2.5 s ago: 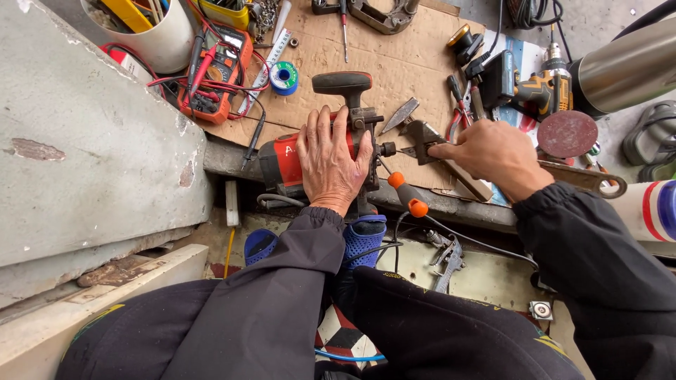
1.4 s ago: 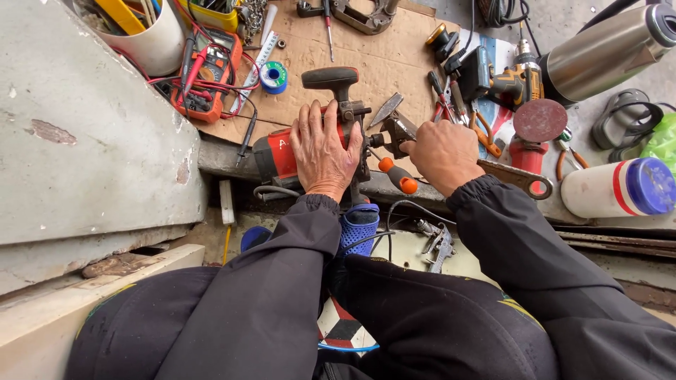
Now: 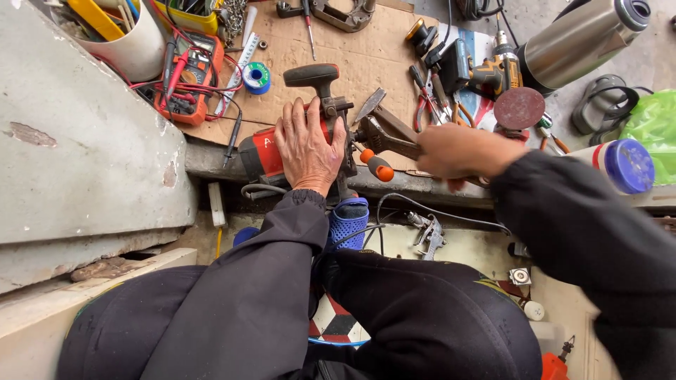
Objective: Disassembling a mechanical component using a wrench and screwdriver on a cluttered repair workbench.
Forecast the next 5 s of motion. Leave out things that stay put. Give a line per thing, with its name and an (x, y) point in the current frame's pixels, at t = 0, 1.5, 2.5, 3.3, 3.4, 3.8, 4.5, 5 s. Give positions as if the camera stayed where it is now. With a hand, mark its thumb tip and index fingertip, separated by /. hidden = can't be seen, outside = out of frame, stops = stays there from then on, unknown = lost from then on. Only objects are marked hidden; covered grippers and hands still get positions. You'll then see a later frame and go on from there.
adjustable wrench: (417, 148) (376, 169) (419, 157) (419, 160) (423, 158) (404, 148) (375, 183) (421, 156)
dark metal collet nut: (362, 135) (358, 134) (370, 133) (372, 133) (377, 132) (371, 132) (357, 133) (357, 128)
left hand: (340, 122)/(316, 100) (328, 93)/(298, 62) (330, 131)/(295, 98) (330, 131)/(297, 98) (330, 131)/(296, 98) (337, 130)/(299, 98) (337, 127)/(299, 94) (337, 132)/(299, 100)
right hand: (423, 165)/(434, 176) (392, 199)/(389, 204) (444, 177)/(457, 192) (448, 180)/(458, 194) (450, 178)/(460, 189) (427, 154)/(433, 186) (383, 213)/(382, 213) (436, 200)/(437, 201)

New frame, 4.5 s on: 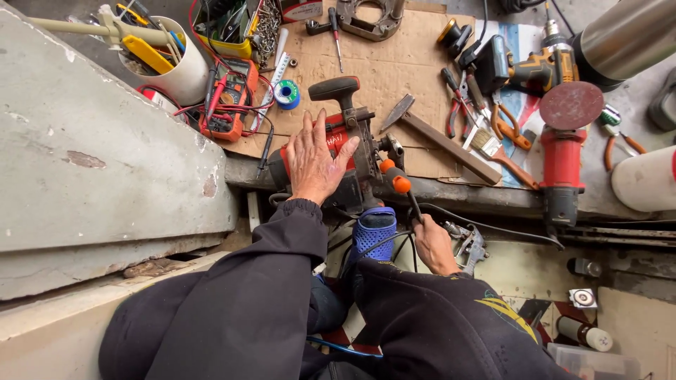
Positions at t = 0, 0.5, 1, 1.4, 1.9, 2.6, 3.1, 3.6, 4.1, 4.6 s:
red and black electric router: (336, 154) (336, 156) (333, 138) (333, 134) (337, 127) (335, 127) stops
adjustable wrench: (409, 193) (457, 165) (455, 116) stops
dark metal collet nut: (384, 145) (384, 140) (384, 140) (386, 149) (390, 160) stops
left hand: (358, 141)/(323, 111) (359, 146)/(322, 118) (355, 137)/(321, 108) (353, 132)/(329, 103) (357, 131)/(343, 99) stops
right hand: (415, 224)/(415, 224) (472, 211)/(473, 212) (403, 114)/(393, 138) (387, 137)/(387, 150) (393, 150)/(387, 160) (390, 154)/(396, 176) (393, 166)/(398, 156) (397, 134)/(391, 165) (393, 152)/(391, 149) (395, 150)/(391, 155)

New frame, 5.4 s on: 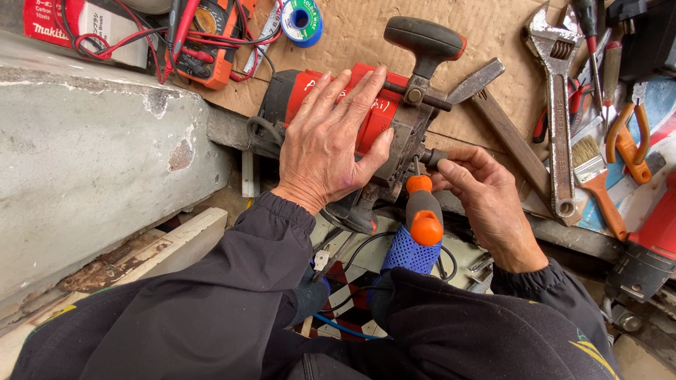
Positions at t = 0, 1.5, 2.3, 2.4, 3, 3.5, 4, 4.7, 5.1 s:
dark metal collet nut: (437, 159) (436, 160) (439, 160) (439, 159) (441, 161) (443, 161) (451, 158) stops
right hand: (442, 164)/(439, 158) (449, 153)/(443, 170) (440, 170)/(445, 155) (439, 171)/(445, 154) (441, 170)/(449, 155) (444, 168)/(449, 154) (470, 161)/(450, 157) (465, 164)/(451, 160) (464, 165)/(451, 159)

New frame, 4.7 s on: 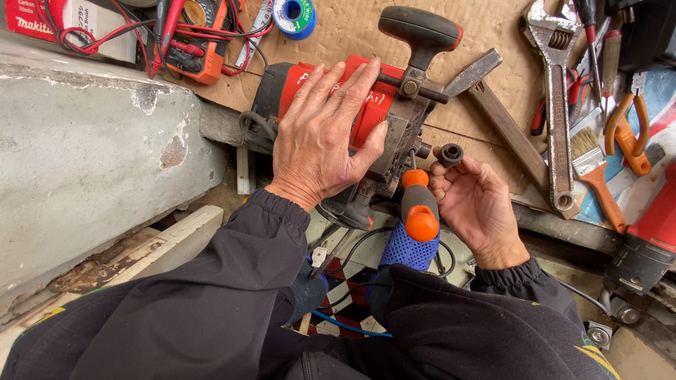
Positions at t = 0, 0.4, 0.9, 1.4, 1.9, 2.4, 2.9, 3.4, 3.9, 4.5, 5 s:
dark metal collet nut: (450, 155) (449, 156) (448, 157) (444, 162) (439, 162) stops
right hand: (463, 159)/(448, 154) (462, 160)/(449, 154) (461, 161)/(449, 152) (458, 157)/(438, 145) (454, 158)/(431, 146) (445, 166)/(431, 151) (446, 163)/(433, 139) (438, 166)/(432, 143) (438, 168)/(438, 148) (435, 169)/(439, 150) (428, 174)/(440, 151)

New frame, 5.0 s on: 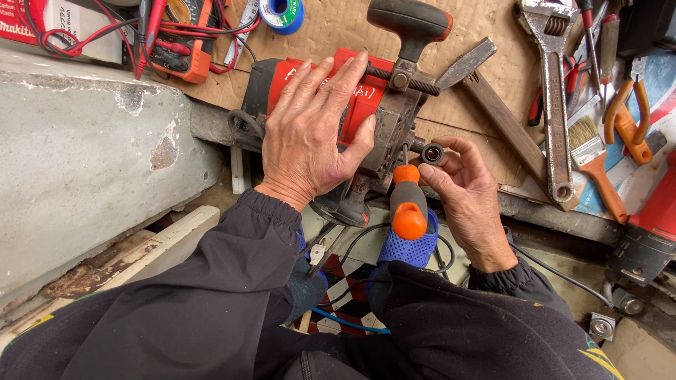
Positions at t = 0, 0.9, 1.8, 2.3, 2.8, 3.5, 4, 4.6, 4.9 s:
red and black electric router: (338, 106) (341, 118) (335, 111) (336, 110) (337, 111) (338, 115) (340, 125) stops
orange and black screwdriver: (408, 195) (408, 195) (408, 195) (408, 195) (408, 195) (402, 184) outside (603, 77) (603, 77)
dark metal collet nut: (432, 154) (444, 163) (433, 148) (436, 149) (434, 148) (437, 150) (437, 150) (433, 152) (495, 120)
right hand: (422, 169)/(434, 145) (430, 165)/(433, 149) (413, 160)/(417, 140) (420, 156)/(425, 144) (414, 157)/(422, 141) (414, 162)/(426, 139) outside (428, 169)/(431, 141) (484, 127)/(502, 112)

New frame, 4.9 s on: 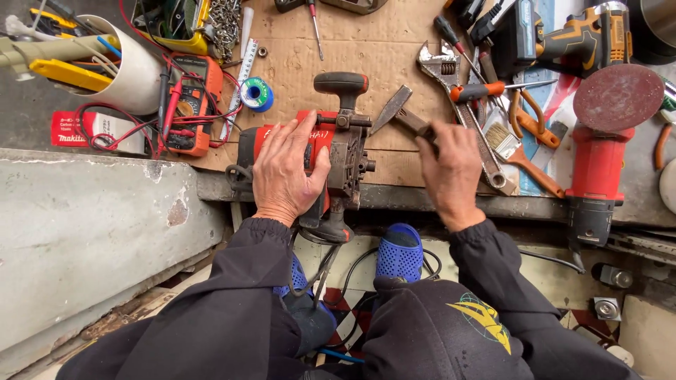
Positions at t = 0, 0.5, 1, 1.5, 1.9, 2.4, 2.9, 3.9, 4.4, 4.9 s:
red and black electric router: (311, 157) (306, 159) (298, 155) (289, 152) (297, 154) (310, 154) (311, 156) (335, 124) (310, 110) (313, 112)
dark metal collet nut: (427, 133) (405, 80) (299, 45) (287, 24) stops
left hand: (323, 152)/(313, 112) (323, 153)/(312, 112) (324, 153)/(309, 113) (319, 149)/(304, 114) (324, 143)/(312, 112) (314, 115)/(315, 115) (295, 77)/(290, 43) (302, 15)/(303, 8) (230, 58)/(242, 54) (229, 54)/(231, 38)
right hand: (422, 140)/(430, 126) (402, 95)/(407, 61) (300, 59)/(299, 42) (287, 37)/(289, 20) outside/(340, 12) outside (366, 224)/(354, 224) (370, 208)/(385, 187) (394, 163)/(406, 133) (407, 177)/(442, 119)

